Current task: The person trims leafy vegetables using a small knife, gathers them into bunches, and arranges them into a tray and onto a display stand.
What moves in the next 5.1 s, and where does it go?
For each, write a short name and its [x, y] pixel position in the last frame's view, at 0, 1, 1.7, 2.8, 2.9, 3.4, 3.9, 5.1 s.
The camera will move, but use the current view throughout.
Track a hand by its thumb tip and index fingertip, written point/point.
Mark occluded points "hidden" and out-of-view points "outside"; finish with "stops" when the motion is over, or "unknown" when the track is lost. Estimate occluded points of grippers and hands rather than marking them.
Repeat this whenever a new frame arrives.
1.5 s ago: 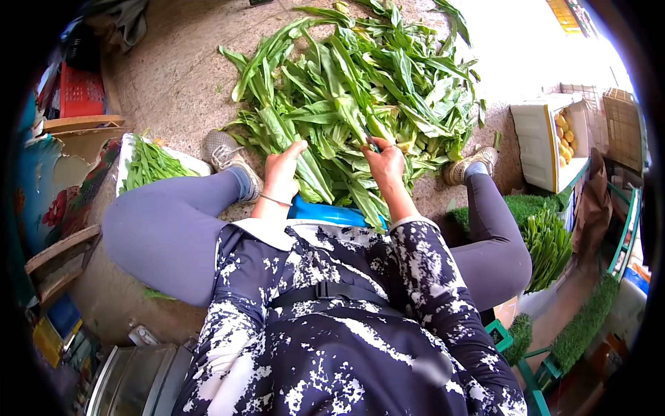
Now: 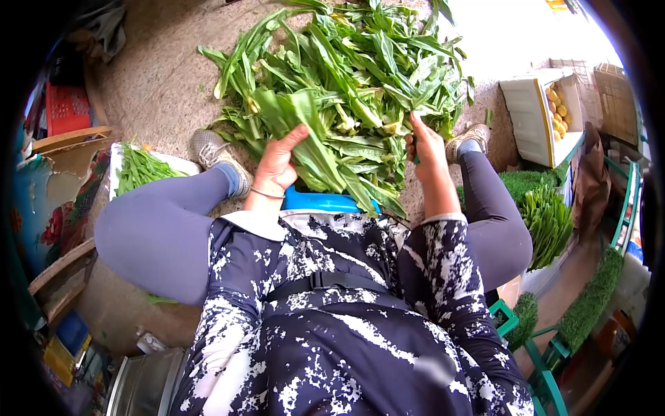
small green-handled knife: [416, 154] [373, 126] [372, 179] [351, 174] [349, 169] [340, 142] [332, 117] hidden
bunch of long lettuce leaves: [304, 140] [288, 143] [292, 139] [299, 118] [297, 114] [327, 166] [196, 162] [228, 144]
lettuce stalk: [355, 102] [352, 97] [337, 88] hidden hidden hidden hidden hidden
left hand: [304, 129]/[306, 120] [293, 122]/[293, 114] [306, 121]/[308, 109] [315, 122]/[311, 108] [315, 124]/[311, 108] [334, 183]/[343, 165] [210, 147]/[202, 136] [240, 132]/[237, 125]
right hand: [413, 113]/[409, 127] [359, 134]/[373, 126] [365, 147]/[364, 149] [351, 177]/[352, 170] [355, 171]/[359, 163] [382, 117]/[382, 119] [334, 121]/[337, 117] [363, 114]/[367, 104]

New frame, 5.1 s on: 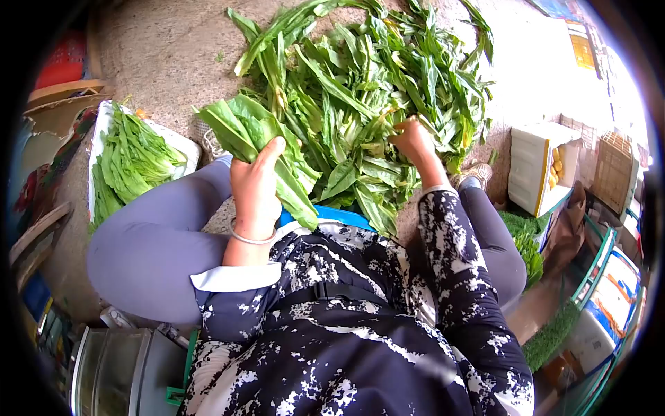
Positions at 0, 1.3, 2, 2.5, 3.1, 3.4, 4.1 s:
small green-handled knife: hidden [388, 204] [415, 192] [380, 154] [346, 120] [364, 166] [367, 201]
bunch of long lettuce leaves: [260, 151] [318, 163] [356, 164] [345, 188] [274, 159] [315, 150] [299, 154]
left hand: [279, 141]/[274, 129] [346, 160]/[333, 136] [375, 193]/[376, 169] [362, 194]/[363, 182] [292, 153]/[288, 147] [346, 160]/[331, 137] [305, 144]/[299, 128]
right hand: [391, 137]/[395, 126] [402, 194]/[384, 196] [423, 171]/[401, 159] [429, 143]/[431, 153] [337, 127]/[345, 121] [344, 172]/[349, 167] [380, 178]/[349, 188]

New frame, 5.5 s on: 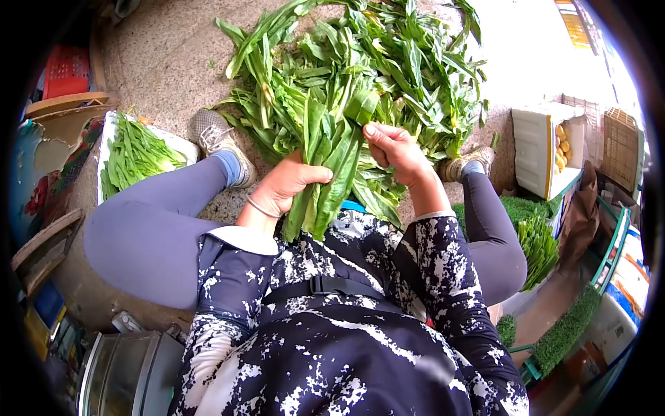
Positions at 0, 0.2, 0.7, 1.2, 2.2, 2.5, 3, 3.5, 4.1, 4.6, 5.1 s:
small green-handled knife: hidden hidden hidden [423, 142] [380, 174] [397, 182] [371, 174] [396, 169] [364, 127] [341, 100] [392, 155]
bunch of long lettuce leaves: [325, 166] [306, 150] [291, 142] [303, 147] [299, 141] [301, 136] [296, 138] [318, 147] [307, 155] [281, 138] [292, 140]
lettuce stalk: hidden hidden hidden hidden hidden hidden hidden hidden hidden [345, 78] [354, 117]
left hand: [329, 174]/[340, 155] [317, 149]/[323, 144] [303, 147]/[309, 132] [310, 152]/[316, 138] [312, 138]/[311, 119] [299, 129]/[301, 114] [299, 130]/[300, 113] [324, 158]/[324, 140] [311, 158]/[310, 140] [286, 144]/[288, 133] [303, 134]/[305, 127]
right hand: [366, 129]/[362, 137] [407, 103]/[417, 102] [335, 115]/[356, 115] [414, 131]/[414, 135] [365, 175]/[373, 164] [403, 154]/[399, 164] [379, 154]/[374, 172] [395, 142]/[388, 143] [412, 132]/[442, 131] [339, 111]/[347, 105] [376, 161]/[386, 159]

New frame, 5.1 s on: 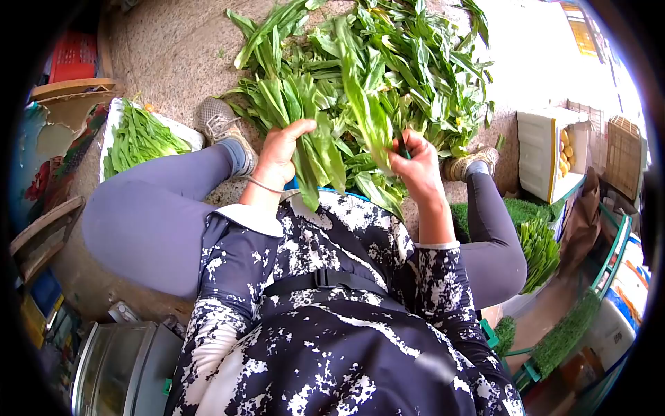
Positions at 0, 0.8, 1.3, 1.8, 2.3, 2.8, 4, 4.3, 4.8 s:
small green-handled knife: [402, 149] [374, 165] [408, 156] [413, 162] [416, 168] [420, 173] [369, 63] [399, 75] [462, 108]
bunch of long lettuce leaves: [301, 130] [314, 124] [328, 132] [333, 150] [288, 122] [306, 124] [294, 130] [299, 126] [304, 132]
lettuce stalk: hidden hidden hidden [368, 83] [363, 83] [413, 113] hidden hidden hidden
lettuce stalk: hidden hidden hidden hidden hidden hidden [353, 63] [392, 64] [451, 77]
left hand: [313, 125]/[315, 118] [339, 132]/[331, 113] [346, 141]/[343, 124] [339, 161]/[338, 145] [299, 127]/[293, 117] [315, 130]/[312, 122] [306, 127]/[304, 127] [312, 125]/[308, 122] [317, 129]/[315, 128]
right hand: [386, 154]/[396, 152] [385, 149]/[376, 158] [419, 139]/[407, 146] [431, 115]/[430, 119] [349, 115]/[360, 121] [423, 142]/[408, 137] [357, 74]/[378, 72] [394, 53]/[398, 55] [475, 74]/[477, 89]

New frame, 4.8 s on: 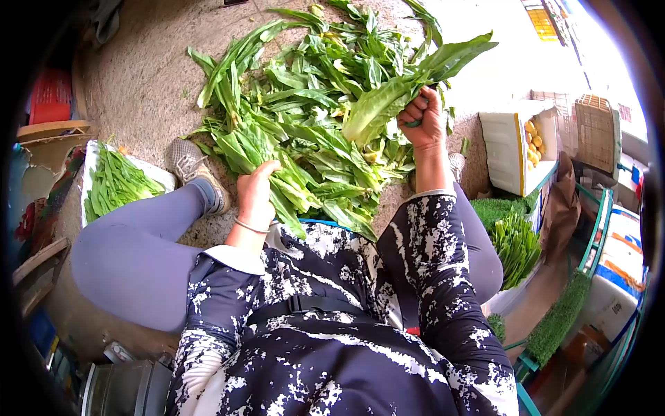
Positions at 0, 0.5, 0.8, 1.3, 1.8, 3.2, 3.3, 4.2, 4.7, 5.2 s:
small green-handled knife: [414, 122] [367, 168] [324, 142] [367, 189] [350, 202] [355, 163] [355, 160] hidden hidden hidden
bunch of long lettuce leaves: [265, 166] [290, 170] [293, 172] [275, 155] [276, 153] [293, 163] [295, 163] [420, 125] [547, 269] [525, 245]
lettuce stalk: [400, 94] [340, 145] [302, 155] [279, 134] [264, 121] hidden hidden hidden hidden hidden
left hand: [276, 163]/[275, 161] [299, 174]/[310, 166] [298, 183]/[314, 168] [282, 161]/[289, 135] [295, 171]/[303, 145] [304, 178]/[311, 159] [307, 177]/[311, 156] [302, 157]/[322, 148] [300, 169]/[316, 163] [295, 176]/[310, 171]
right hand: [424, 86]/[427, 101] [350, 133]/[353, 142] [312, 156]/[317, 160] [375, 163]/[348, 172] [353, 165]/[350, 178] [367, 145]/[362, 143] [341, 157]/[333, 150] [441, 163]/[446, 151] [537, 272]/[551, 270] [511, 266]/[518, 258]

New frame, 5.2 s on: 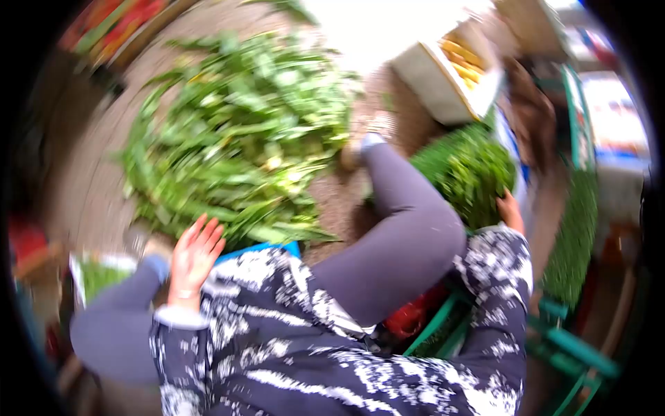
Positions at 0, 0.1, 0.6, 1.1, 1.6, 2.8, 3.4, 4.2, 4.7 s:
small green-handled knife: hidden hidden hidden [156, 157] hidden hidden hidden [246, 177] [211, 201]
lettuce stalk: hidden hidden hidden hidden hidden [238, 165] [237, 178] [193, 193] [184, 194]
left hand: [192, 228]/[205, 216] [190, 235]/[199, 225] [204, 243]/[209, 233] [199, 227]/[202, 221] [175, 227]/[180, 225] [199, 229]/[198, 222] [195, 227]/[197, 220] [160, 213]/[176, 208] [191, 217]/[192, 210]
right hand: [496, 198]/[501, 185] [505, 201]/[514, 185] [480, 110]/[484, 101] [155, 170]/[158, 159] [137, 173]/[133, 158] [240, 147]/[267, 151] [230, 167]/[246, 164] [245, 179]/[240, 161] [207, 209]/[217, 206]

